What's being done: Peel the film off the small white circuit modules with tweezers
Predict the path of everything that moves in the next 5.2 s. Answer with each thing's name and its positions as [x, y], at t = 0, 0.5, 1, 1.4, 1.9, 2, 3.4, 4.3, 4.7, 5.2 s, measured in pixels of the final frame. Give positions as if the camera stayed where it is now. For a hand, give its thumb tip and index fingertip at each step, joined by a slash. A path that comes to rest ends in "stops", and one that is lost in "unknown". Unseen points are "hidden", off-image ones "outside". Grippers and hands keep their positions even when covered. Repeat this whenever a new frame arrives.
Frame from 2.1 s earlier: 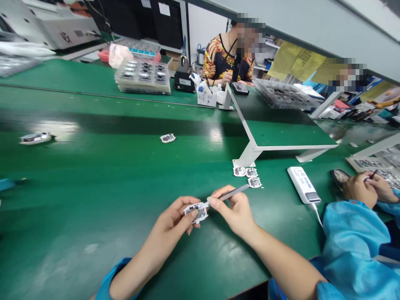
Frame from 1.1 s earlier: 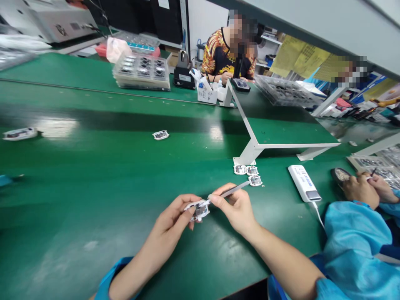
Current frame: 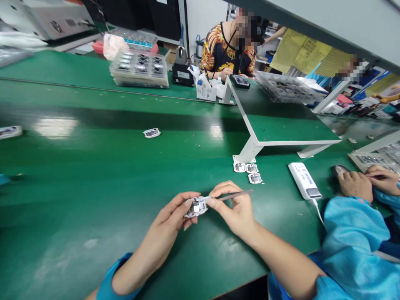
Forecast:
metal tweezers: [229, 196] [223, 194] [223, 193] [223, 193] [224, 195] [223, 196] [228, 224] [224, 200] [224, 199] [221, 201]
left hand: [195, 199]/[199, 197] [195, 203]/[200, 201] [200, 208]/[202, 202] [199, 208]/[203, 202] [197, 210]/[202, 203] [196, 207]/[201, 202] [196, 202]/[197, 206] [198, 204]/[199, 210] [199, 203]/[200, 209] [196, 203]/[200, 204]
right hand: [208, 200]/[209, 200] [206, 199]/[209, 200] [207, 198]/[209, 198] [207, 198]/[210, 198] [205, 203]/[208, 203] [206, 202]/[208, 201] [202, 221]/[201, 223] [205, 206]/[206, 206] stops

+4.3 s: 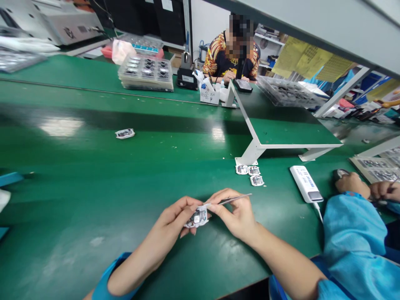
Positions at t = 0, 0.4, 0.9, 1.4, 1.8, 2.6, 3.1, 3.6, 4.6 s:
metal tweezers: [227, 201] [227, 199] [224, 201] [225, 208] [227, 207] [236, 212] [243, 210] [245, 189] [228, 195]
small white circuit module: [196, 217] [196, 215] [197, 212] [195, 212] [192, 205] [160, 138] stops
small white circuit module: [242, 169] [242, 169] [242, 169] [242, 169] [242, 169] [242, 169] [226, 170] [198, 197] [198, 207]
left hand: [202, 205]/[202, 210] [202, 203]/[203, 209] [200, 203]/[203, 205] [199, 203]/[202, 204] [209, 214]/[198, 197] [239, 168]/[233, 156] [240, 176]/[228, 166] [205, 197]/[202, 189] [204, 209]/[203, 197]
right hand: [209, 206]/[210, 207] [210, 206]/[211, 205] [209, 205]/[209, 206] [207, 211]/[207, 210] [210, 208]/[211, 207] [223, 205]/[223, 204] [227, 208]/[229, 206] [226, 189]/[226, 187] [212, 199]/[214, 199]

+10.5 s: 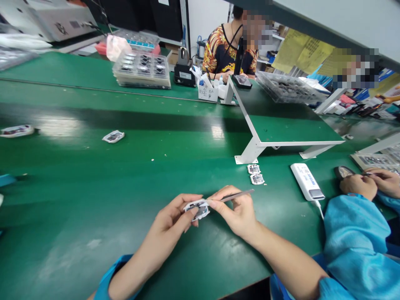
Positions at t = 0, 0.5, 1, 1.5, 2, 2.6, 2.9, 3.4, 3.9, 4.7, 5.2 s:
right hand: [210, 203]/[212, 202] [210, 203]/[211, 202] [206, 205]/[209, 204] [210, 198]/[213, 198] [211, 198]/[214, 198] [210, 199]/[213, 198] [210, 199]/[214, 198] [209, 203]/[212, 202] [211, 198]/[213, 193] [208, 204]/[210, 201] [207, 210]/[209, 210]

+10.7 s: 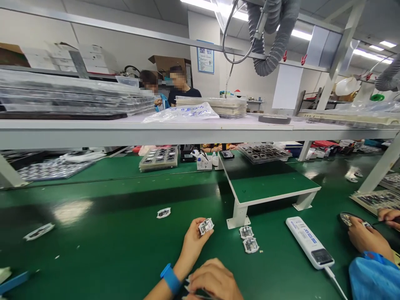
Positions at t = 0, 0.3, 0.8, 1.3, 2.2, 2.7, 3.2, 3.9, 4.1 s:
metal tweezers: [199, 293] [202, 280] [205, 269] [203, 276] [195, 295] [205, 268] stops
small white circuit module: [206, 226] [170, 271] [153, 279] [159, 285] [158, 292] [159, 288] [163, 290] [163, 284] [163, 285]
left hand: [214, 227]/[206, 220] [179, 271]/[182, 258] [172, 288]/[180, 270] [174, 291]/[184, 279] [181, 293]/[189, 283] [176, 283]/[184, 279] [176, 289]/[186, 283] [181, 293]/[186, 284] [182, 293]/[187, 285]
right hand: outside/[184, 296] [192, 284]/[191, 283] [190, 275]/[193, 271] [186, 285]/[186, 279] outside [190, 275]/[192, 275] [187, 280]/[191, 280] stops

